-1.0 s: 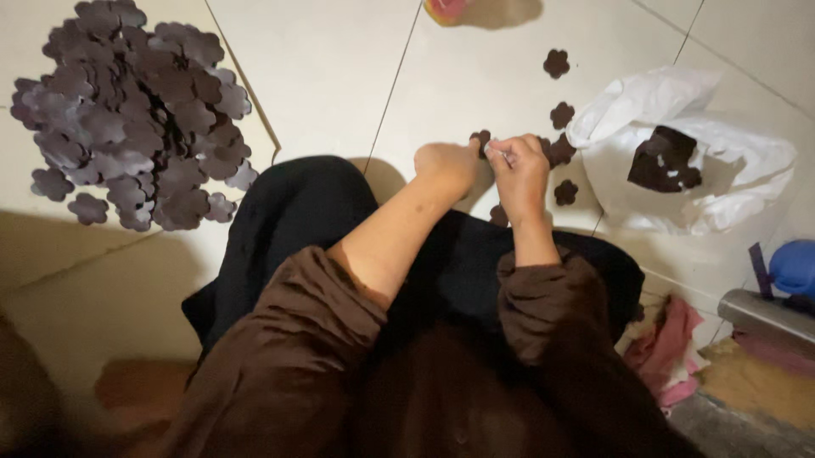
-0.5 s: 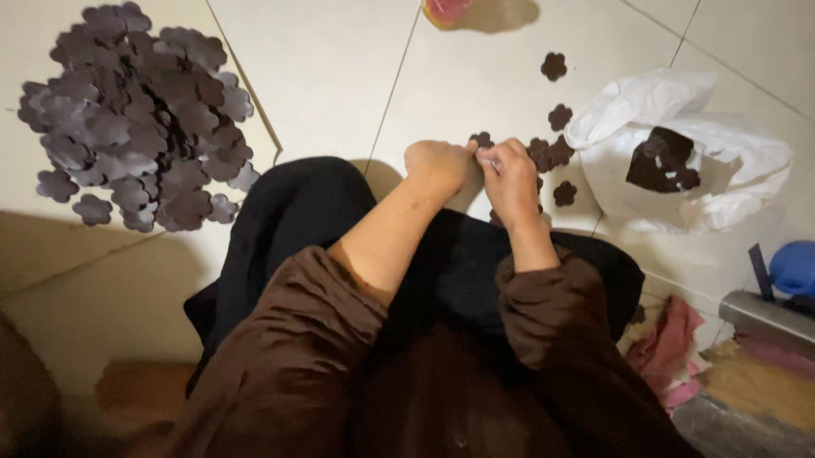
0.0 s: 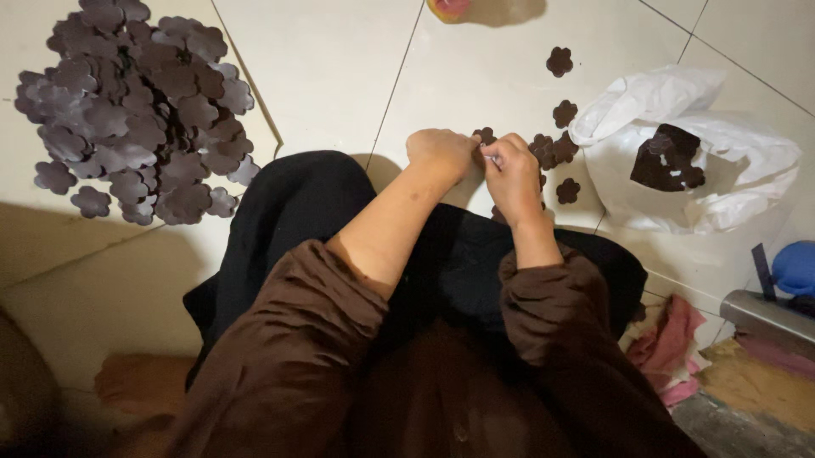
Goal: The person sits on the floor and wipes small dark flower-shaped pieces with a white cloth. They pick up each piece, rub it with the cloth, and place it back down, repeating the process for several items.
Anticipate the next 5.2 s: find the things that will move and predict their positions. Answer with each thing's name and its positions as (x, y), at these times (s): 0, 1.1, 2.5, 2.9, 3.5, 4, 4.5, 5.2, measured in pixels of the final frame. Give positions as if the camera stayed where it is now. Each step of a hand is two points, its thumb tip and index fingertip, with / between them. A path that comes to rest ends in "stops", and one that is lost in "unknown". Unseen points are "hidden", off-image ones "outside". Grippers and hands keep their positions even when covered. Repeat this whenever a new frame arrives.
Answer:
small white cloth: (493, 158) (500, 158) (527, 146) (525, 141) (500, 144) (503, 143) (497, 153) (497, 143)
left hand: (452, 161)/(477, 137) (456, 160)/(473, 144) (474, 133)/(478, 116) (480, 141)/(485, 123) (464, 180)/(465, 170) (459, 204)/(472, 162) (470, 198)/(471, 182) (467, 216)/(476, 161)
right hand: (485, 155)/(485, 149) (492, 158)/(492, 153) (527, 139)/(526, 135) (531, 132)/(530, 127) (501, 139)/(506, 135) (494, 143)/(498, 142) (491, 152)/(495, 152) (486, 142)/(489, 138)

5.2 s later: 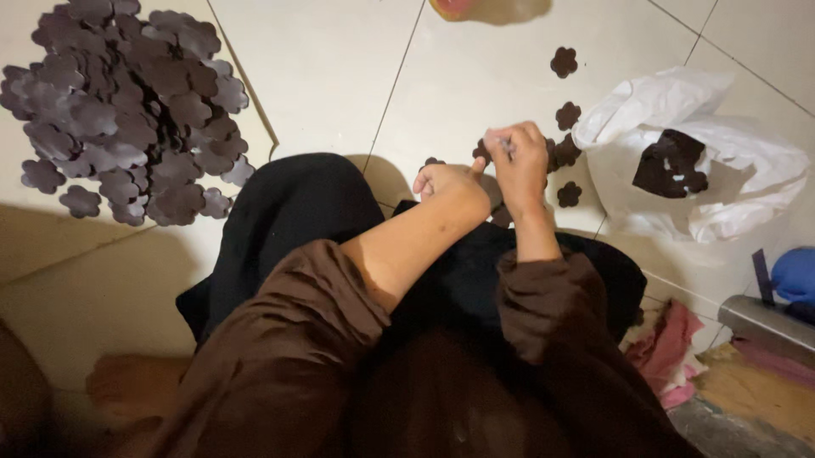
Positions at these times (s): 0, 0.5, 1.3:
left hand: (467, 217)/(477, 161) (467, 220)/(469, 200) (469, 222)/(479, 197)

